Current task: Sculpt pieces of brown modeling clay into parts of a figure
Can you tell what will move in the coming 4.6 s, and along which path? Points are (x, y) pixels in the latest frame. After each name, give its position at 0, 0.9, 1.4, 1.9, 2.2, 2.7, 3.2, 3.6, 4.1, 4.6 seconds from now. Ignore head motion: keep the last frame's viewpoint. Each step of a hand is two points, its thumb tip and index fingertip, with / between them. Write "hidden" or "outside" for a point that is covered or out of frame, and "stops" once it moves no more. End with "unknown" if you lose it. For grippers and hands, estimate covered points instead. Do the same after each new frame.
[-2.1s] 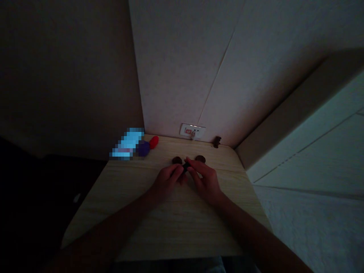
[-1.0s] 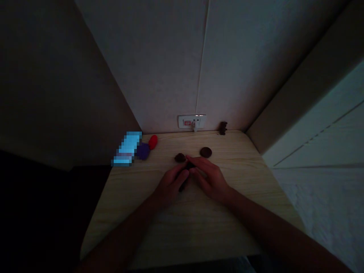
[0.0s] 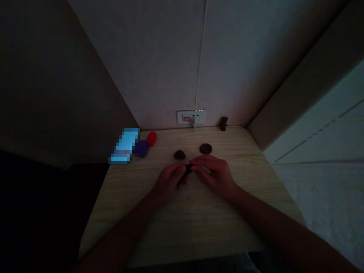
elongated dark clay piece: (185, 174) (184, 172) (186, 169) (185, 167) (184, 166) (180, 170) (179, 171) (177, 169) stops
brown clay disc: (206, 149) (206, 149) (206, 149) (205, 148) (207, 149) (196, 160) (195, 163) (193, 163) stops
left hand: (186, 164)/(190, 174) (183, 163)/(190, 165) (188, 167)/(189, 164) (190, 169)/(188, 166) (189, 167)/(187, 165) (192, 170)/(188, 168) (191, 169)/(187, 169) (188, 167)/(187, 169) (187, 167)/(189, 164) (188, 167)/(188, 163)
right hand: (193, 169)/(188, 163) (195, 170)/(188, 160) (193, 173)/(190, 160) (208, 151)/(207, 142) (204, 152)/(208, 143) (197, 168)/(194, 154) (198, 173)/(191, 157) (197, 173)/(191, 158) (196, 176)/(191, 159) (195, 177)/(190, 159)

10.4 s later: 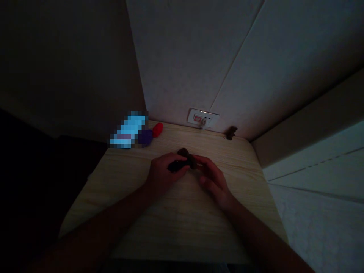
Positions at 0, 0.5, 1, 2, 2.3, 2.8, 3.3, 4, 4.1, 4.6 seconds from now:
right hand: (200, 179)/(194, 157) (202, 179)/(196, 156) (202, 178)/(196, 156) (202, 177)/(195, 157) (202, 178)/(195, 157) (202, 178)/(195, 157) (206, 170)/(201, 155) (206, 174)/(200, 155) stops

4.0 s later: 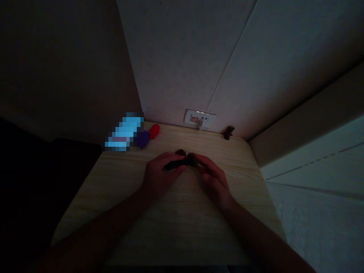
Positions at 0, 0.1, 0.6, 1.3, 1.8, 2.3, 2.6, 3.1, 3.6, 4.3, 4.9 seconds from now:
elongated dark clay piece: (175, 164) (175, 164) (174, 163) (170, 161) (169, 160) (169, 161) (171, 161) (175, 165) (175, 165) (174, 164) (178, 166)
brown clay disc: (192, 159) (191, 159) (191, 159) (186, 156) (185, 154) (185, 152) (188, 159) (192, 163) (192, 164) (191, 168) (194, 167)
left hand: (184, 166)/(185, 158) (183, 166)/(184, 158) (184, 165)/(184, 157) (180, 162)/(179, 155) (179, 160)/(177, 154) (179, 161)/(177, 154) (179, 161)/(180, 155) (184, 166)/(184, 160) (185, 169)/(184, 160) (186, 167)/(186, 164) (188, 171)/(187, 162)
right hand: (204, 176)/(198, 156) (203, 177)/(198, 156) (202, 178)/(198, 155) (200, 183)/(194, 156) (200, 183)/(194, 157) (199, 186)/(194, 156) (200, 171)/(196, 159) (195, 172)/(196, 157) (195, 173)/(196, 157) (193, 180)/(194, 158) (194, 175)/(196, 156)

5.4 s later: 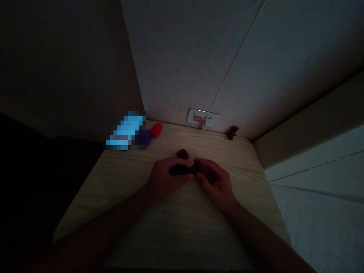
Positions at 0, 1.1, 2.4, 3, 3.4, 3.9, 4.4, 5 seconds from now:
elongated dark clay piece: (181, 170) (177, 162) (201, 165) (209, 156) (208, 156) (202, 167) (204, 171) (206, 172)
brown clay disc: (197, 168) (192, 165) (209, 166) (198, 148) (195, 151) (186, 157) (191, 160) (191, 162)
left hand: (192, 175)/(191, 167) (188, 168)/(182, 161) (185, 167)/(183, 160) (181, 161)/(180, 147) (182, 160)/(180, 148) (187, 164)/(184, 151) (188, 164)/(189, 152) (187, 162)/(190, 154)
right hand: (196, 174)/(196, 161) (204, 173)/(201, 154) (197, 171)/(200, 161) (204, 158)/(210, 157) (206, 158)/(210, 157) (195, 173)/(198, 163) (196, 174)/(199, 164) (197, 173)/(197, 163)

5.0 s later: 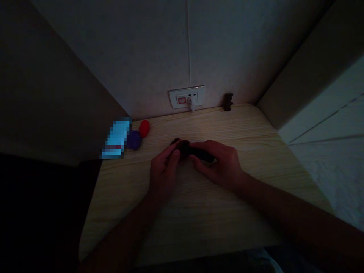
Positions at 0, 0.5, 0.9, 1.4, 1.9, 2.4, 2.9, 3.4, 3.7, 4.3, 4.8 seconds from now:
elongated dark clay piece: (201, 155) (202, 153) (202, 153) (199, 152) (200, 150) (200, 146) (200, 147) (200, 152) (200, 155) (196, 154) (189, 152)
brown clay disc: (184, 149) (185, 147) (184, 147) (180, 148) (182, 147) (181, 147) (181, 148) (181, 151) (179, 159) (175, 158) (169, 156)
left hand: (180, 150)/(182, 141) (182, 153)/(182, 141) (184, 155)/(181, 140) (188, 156)/(181, 141) (188, 159)/(180, 139) (179, 151)/(179, 139) (181, 151)/(180, 140) (192, 161)/(181, 137) (193, 161)/(187, 145) (186, 159)/(182, 149) (181, 157)/(176, 148)
right hand: (192, 158)/(188, 148) (192, 157)/(190, 146) (192, 157)/(192, 145) (193, 157)/(193, 148) (192, 155)/(194, 148) (194, 152)/(195, 145) (193, 153)/(195, 146) (194, 151)/(192, 152) (191, 157)/(191, 158) (191, 160)/(190, 153) (192, 157)/(190, 147)

